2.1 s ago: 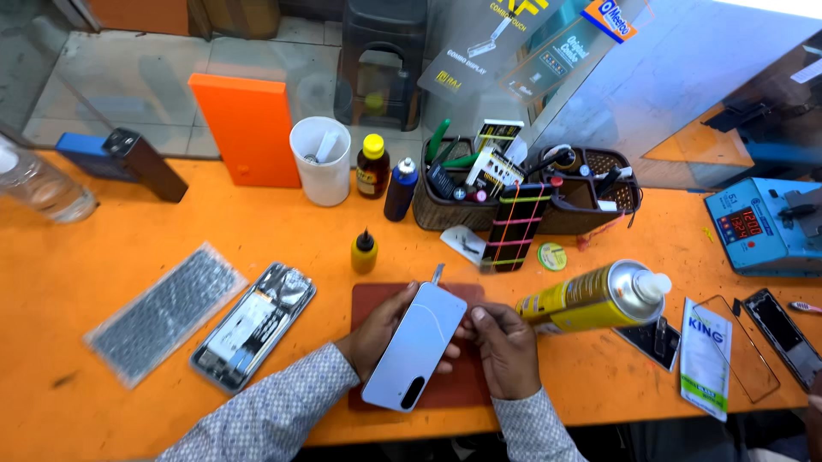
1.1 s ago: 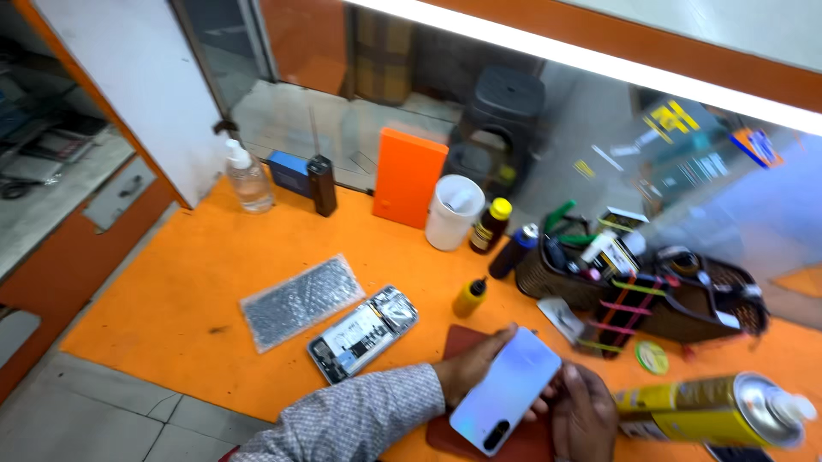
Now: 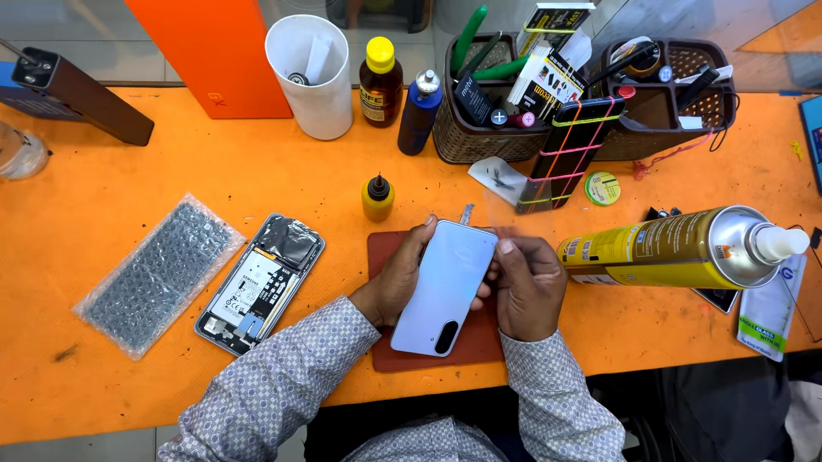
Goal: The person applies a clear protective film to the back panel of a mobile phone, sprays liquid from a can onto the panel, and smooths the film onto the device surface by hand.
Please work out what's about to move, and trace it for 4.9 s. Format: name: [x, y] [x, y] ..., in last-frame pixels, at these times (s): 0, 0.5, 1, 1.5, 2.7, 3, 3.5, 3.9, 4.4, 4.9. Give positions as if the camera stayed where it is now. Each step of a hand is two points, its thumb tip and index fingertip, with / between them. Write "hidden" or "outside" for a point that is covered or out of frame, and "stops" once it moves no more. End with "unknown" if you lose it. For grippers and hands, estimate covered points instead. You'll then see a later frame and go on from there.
right hand: [510, 243]/[507, 243] [509, 243]/[507, 239] [507, 251]/[501, 255] [518, 244]/[509, 250] [510, 251]/[497, 266] [511, 254]/[498, 270] [511, 258]/[500, 276] [510, 258]/[499, 276] [511, 253]/[499, 272] [512, 260]/[497, 279]

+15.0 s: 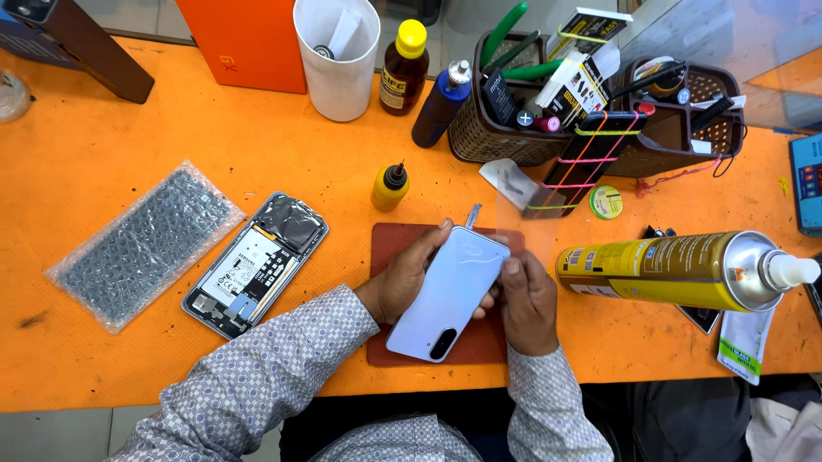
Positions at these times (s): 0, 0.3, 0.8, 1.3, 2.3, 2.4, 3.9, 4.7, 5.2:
light blue smartphone: [447, 294] [448, 292] [449, 292] [447, 323] [450, 320] [451, 314] [442, 316] [442, 320] [452, 350]
clear plastic film: [528, 225] [526, 211] [527, 211] [484, 235] [483, 238] [487, 235] [505, 246] [500, 247] [491, 246]
yellow spray can: [676, 269] [676, 269] [676, 269] [676, 269] [676, 269] [676, 269] [586, 367] [677, 241] [677, 241]
left hand: [445, 218]/[504, 242] [440, 218]/[501, 241] [440, 219]/[502, 242] [434, 236]/[495, 269] [440, 235]/[496, 271] [441, 230]/[497, 270] [439, 227]/[493, 227] [436, 228]/[492, 231] [435, 256]/[504, 294]
right hand: [515, 261]/[501, 278] [517, 252]/[497, 267] [517, 250]/[491, 254] [512, 269]/[497, 288] [505, 271]/[492, 292] [506, 266]/[493, 287] [541, 346]/[601, 283] [679, 254]/outside [518, 290]/[508, 310]

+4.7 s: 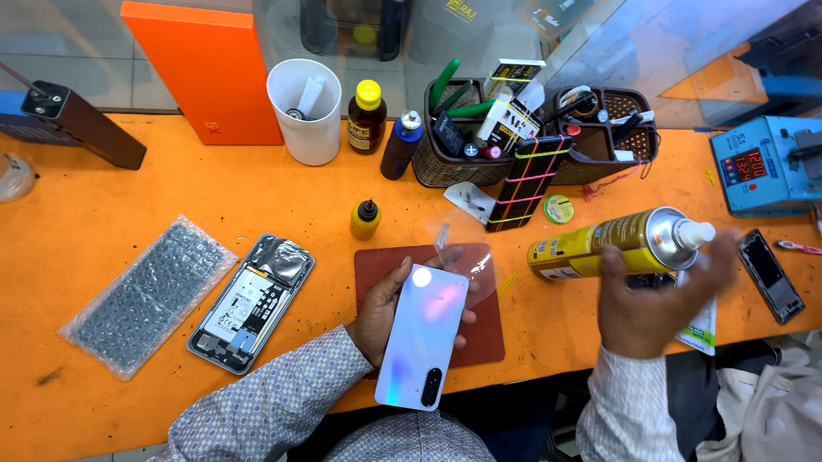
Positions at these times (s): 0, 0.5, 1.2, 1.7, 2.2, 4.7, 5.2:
light blue smartphone: [421, 338] [433, 364] [424, 319] [423, 321] [434, 375] hidden [407, 260]
clear plastic film: [464, 267] [459, 266] [457, 235] [452, 241] [461, 274] hidden [437, 229]
left hand: [406, 257]/[457, 253] [409, 281]/[473, 307] [403, 245]/[459, 272] [403, 247]/[460, 275] [408, 290]/[466, 312] unknown
right hand: [611, 255]/[717, 253] [487, 302]/[481, 321] [468, 270]/[456, 285] [465, 270]/[451, 282] [485, 318]/[470, 333] unknown

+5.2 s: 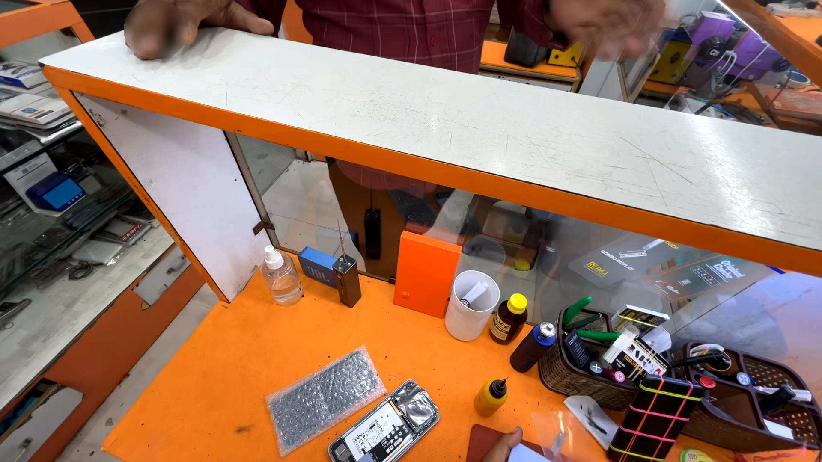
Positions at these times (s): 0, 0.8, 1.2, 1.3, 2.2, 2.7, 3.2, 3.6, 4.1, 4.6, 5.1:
light blue smartphone: [527, 456] outside outside outside outside outside stops
clear plastic film: [561, 434] [554, 389] [552, 418] [552, 417] [548, 423] [556, 435] [563, 444] [562, 442] [567, 450] stops
black phone wrapped in colored rubber bands: [655, 421] [655, 421] [683, 408] [698, 418] hidden hidden hidden hidden hidden hidden hidden
left hand: [505, 400]/[551, 437] [506, 390]/[562, 432] [500, 405]/[561, 442] [501, 407]/[559, 445] [500, 409]/[549, 447] [507, 419]/outside [518, 423]/outside [517, 424]/outside [517, 424]/outside [512, 425]/outside [516, 423]/outside
right hand: [554, 433]/[535, 431] [597, 413]/[626, 409] [617, 412]/[715, 409] [618, 425]/[734, 416] outside outside outside outside outside stops

